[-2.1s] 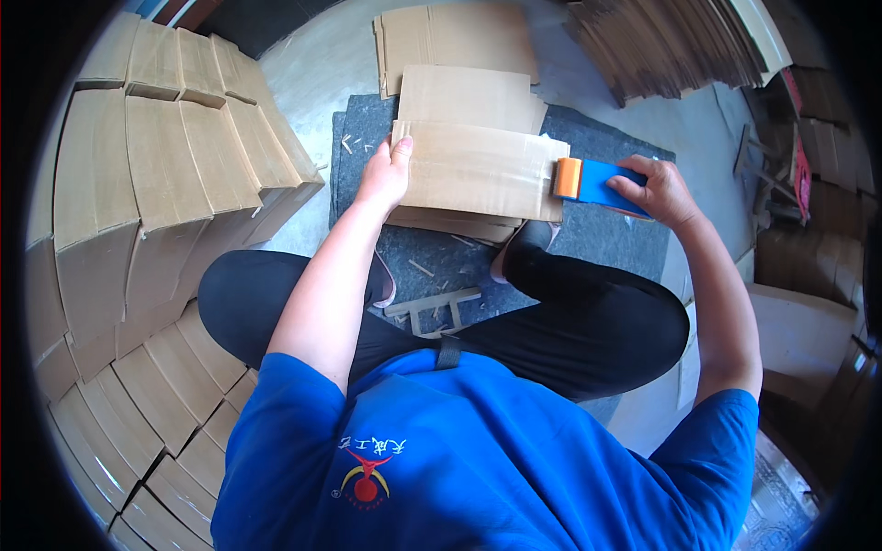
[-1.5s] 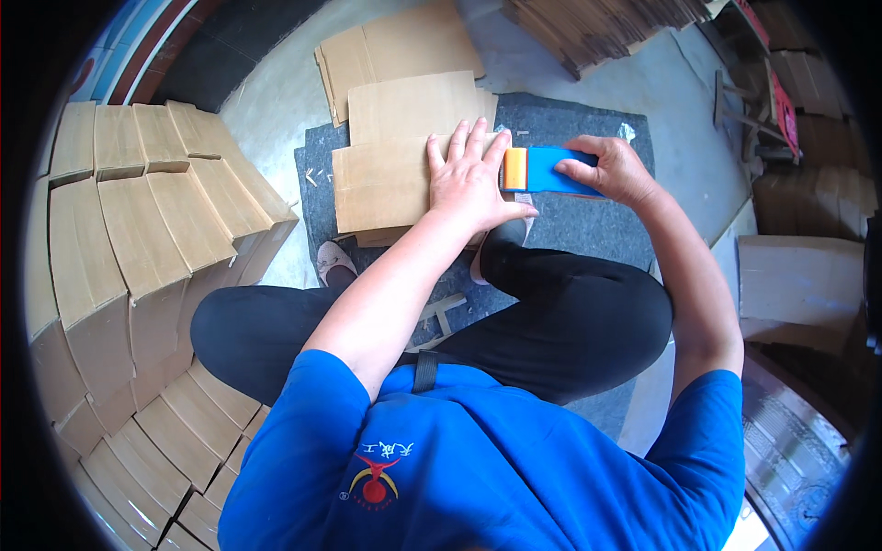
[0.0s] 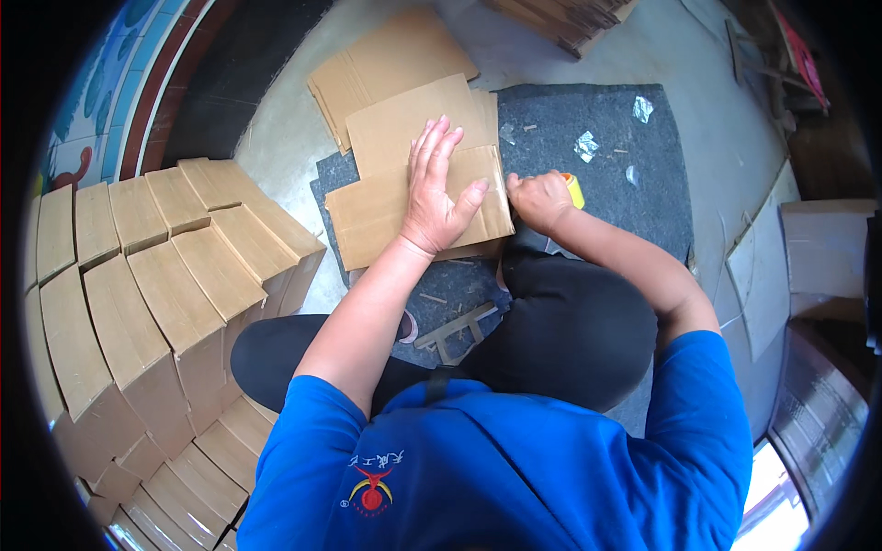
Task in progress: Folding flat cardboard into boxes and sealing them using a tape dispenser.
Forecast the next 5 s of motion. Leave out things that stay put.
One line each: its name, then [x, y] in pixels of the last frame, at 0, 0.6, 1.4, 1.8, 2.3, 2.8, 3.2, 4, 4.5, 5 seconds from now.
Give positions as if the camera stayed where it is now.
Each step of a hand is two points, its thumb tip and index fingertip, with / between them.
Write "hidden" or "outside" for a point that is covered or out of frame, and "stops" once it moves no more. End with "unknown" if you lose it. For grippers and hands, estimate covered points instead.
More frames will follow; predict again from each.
blue and orange tape dispenser: [565, 196] [533, 233] [492, 183] [461, 172] [494, 145] [296, 347] [231, 436] [681, 119] [652, 135] [692, 218]
brown cardboard box: [418, 207] [429, 200] [345, 137] [305, 167] [129, 228] [217, 459] [319, 429] [306, 355] stops
small folding stool: [455, 332] [455, 332] [455, 332] [455, 332] [455, 332] [455, 332] [455, 332] [455, 332] [455, 332] [480, 352]
left hand: [489, 191]/[462, 135] [357, 221]/[359, 209] [302, 233]/[262, 214] [272, 277]/[238, 262] outside/[209, 512] outside/[281, 509] [343, 459]/[348, 435] [333, 376]/[340, 386] [398, 322]/[409, 310] [495, 374]/[494, 390]
right hand: [523, 196]/[519, 178] [507, 234]/[526, 180] [491, 137]/[492, 136] [431, 121]/[452, 117] [473, 60]/[447, 8] [269, 442]/[237, 441] [208, 438]/[168, 429] [718, 90]/[714, 49] [690, 124]/[688, 110] [721, 222]/[715, 222]

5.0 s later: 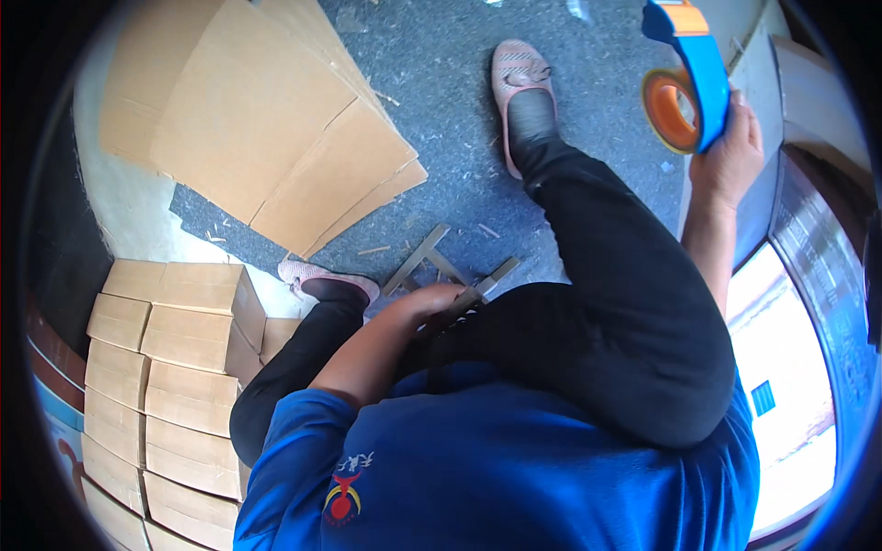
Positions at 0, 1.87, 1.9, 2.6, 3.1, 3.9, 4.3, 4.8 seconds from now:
blue and orange tape dispenser: [689, 76] outside outside outside [390, 247] [376, 201] [405, 177] [490, 270]
brown cardboard box: [276, 131] [295, 100] [305, 94] [287, 118] [280, 209] [284, 178] [283, 147] [254, 211]
small folding stool: [448, 275] [500, 251] stops
left hand: [475, 296]/[481, 307] [320, 191]/[290, 203] [325, 189]/[296, 197] [367, 176]/[360, 192] [367, 264]/[369, 279] [340, 277]/[326, 253] [309, 260]/[315, 205] [254, 340]/[262, 327]
right hand: [739, 96]/[726, 87] outside outside outside [294, 300]/[277, 206] [305, 307]/[312, 193] [278, 290]/[317, 158] [393, 309]/[418, 244]

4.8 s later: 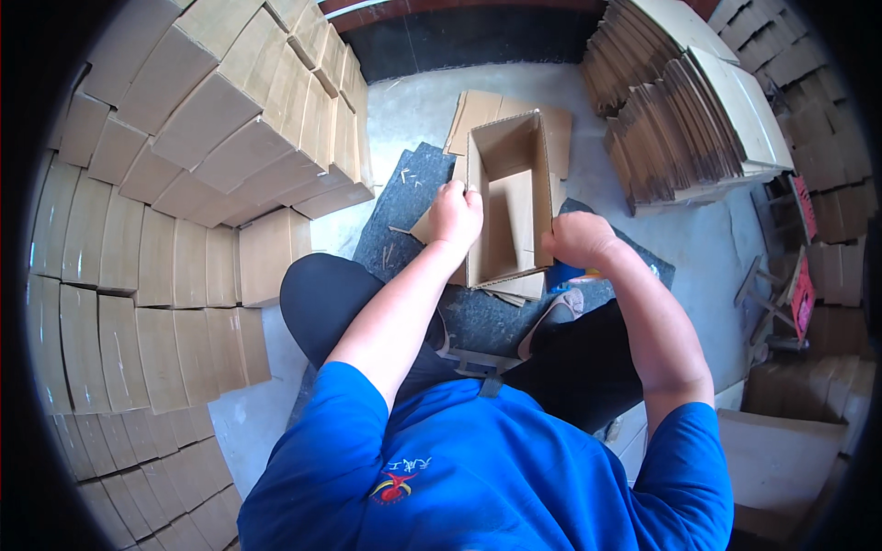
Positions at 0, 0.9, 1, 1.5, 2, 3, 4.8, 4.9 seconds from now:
blue and orange tape dispenser: [566, 274] [550, 304] [547, 298] [556, 303] [544, 301] stops
brown cardboard box: [509, 200] [508, 223] [510, 217] [510, 216] [511, 211] [515, 214] [503, 225] [505, 225]
left hand: [471, 190]/[464, 197] [512, 301]/[509, 282] [506, 286]/[500, 277] [524, 259]/[522, 240] [514, 231]/[512, 220] [510, 210]/[517, 192] [491, 281]/[508, 207] [485, 289]/[507, 211]
right hand: [552, 239]/[562, 248] [532, 264]/[539, 273] [534, 262]/[541, 268] [540, 261]/[550, 271] [531, 258]/[538, 270] [535, 269]/[535, 274] [526, 296]/[523, 241] [525, 299]/[522, 241]

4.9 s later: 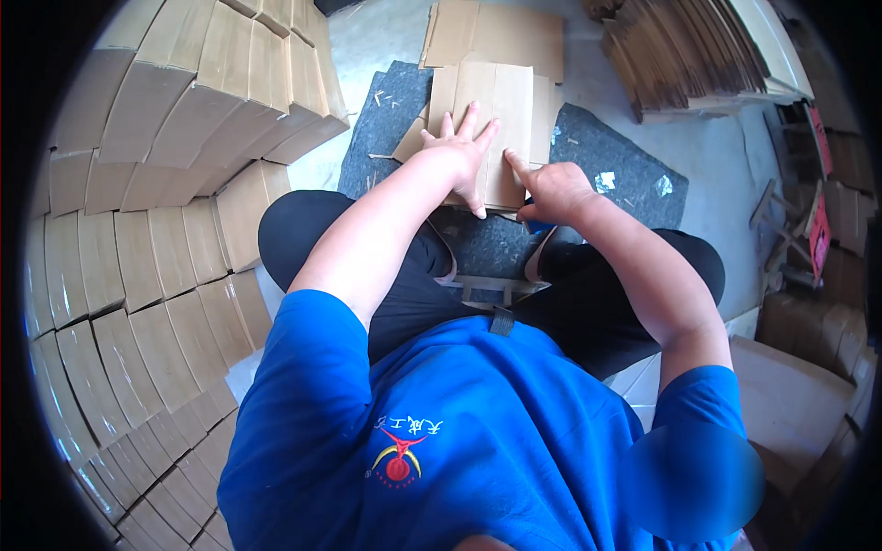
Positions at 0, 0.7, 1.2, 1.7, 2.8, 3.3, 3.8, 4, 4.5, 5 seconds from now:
blue and orange tape dispenser: [539, 220] [553, 119] [545, 118] [587, 97] [618, 114] [569, 91] [559, 99] [562, 102] [554, 99] [601, 110]
brown cardboard box: [491, 138] [491, 125] [495, 123] [502, 127] [479, 93] [479, 93] [479, 93] [482, 104] [483, 107] [491, 109]
left hand: [477, 211]/[494, 121] [487, 218]/[495, 137] [501, 218]/[498, 132] [503, 198]/[490, 130] [551, 56]/[571, 90] [447, 75]/[448, 83] [450, 89]/[453, 97] [458, 95]/[456, 101] [507, 76]/[492, 82] [504, 74]/[487, 79]
right hand: [525, 219]/[514, 154] [513, 89]/[531, 80] [511, 86]/[530, 77] [561, 79]/[558, 74] [658, 103]/[649, 105] [584, 82]/[594, 84] [574, 88]/[584, 90] [577, 92]/[587, 95] [571, 87]/[583, 96] [609, 101]/[626, 110]

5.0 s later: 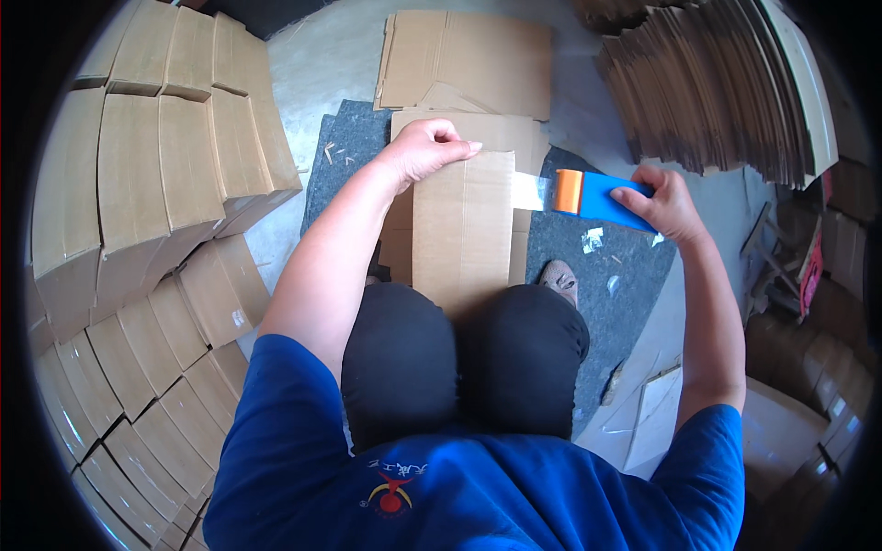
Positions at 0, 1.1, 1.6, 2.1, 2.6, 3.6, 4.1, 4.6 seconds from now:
blue and orange tape dispenser: [601, 198] [553, 230] [619, 235] [583, 400] [532, 352] [514, 301] [521, 307] [583, 306]
left hand: [480, 150]/[458, 155] [421, 164]/[418, 171] [480, 149]/[507, 170] [490, 359]/[526, 341] [385, 292]/[406, 297] [404, 273]/[384, 267] [492, 333]/[458, 281] [482, 331]/[456, 280]
right hand: [613, 193]/[630, 194] [517, 216]/[514, 198] [663, 247]/[662, 233] [640, 427]/[657, 393] [549, 362]/[567, 329] [535, 306]/[546, 285] [538, 310]/[549, 287] [598, 308]/[609, 287]

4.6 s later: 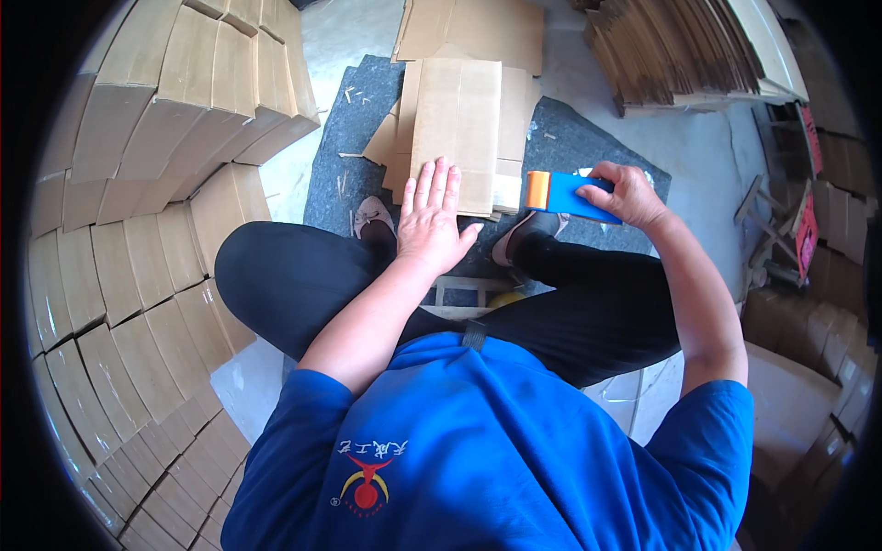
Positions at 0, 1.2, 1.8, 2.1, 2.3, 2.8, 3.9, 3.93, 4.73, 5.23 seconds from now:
blue and orange tape dispenser: [571, 196] [511, 272] [537, 223] [562, 190] [592, 169] [536, 166] [531, 171] [528, 172] [506, 124] [493, 128]
brown cardboard box: [456, 135] [457, 128] [470, 142] [473, 145] [481, 142] [461, 137] [461, 137] [461, 137] [461, 137] [474, 145]
left hand: [474, 224]/[451, 165] [463, 180]/[457, 154] [411, 83]/[399, 89] [395, 130]/[391, 142] [393, 128]/[394, 142] [445, 115]/[492, 136] [429, 125]/[476, 151] [433, 128]/[475, 152] [384, 128]/[383, 133] [400, 159]/[375, 176]
right hand: [585, 191]/[594, 182] [471, 269]/[477, 262] [534, 204]/[544, 184] [565, 179]/[561, 151] [596, 159]/[603, 151] [571, 166]/[567, 142] [560, 163]/[553, 149] [558, 163]/[552, 150] [508, 109]/[526, 101] [499, 118]/[519, 108]

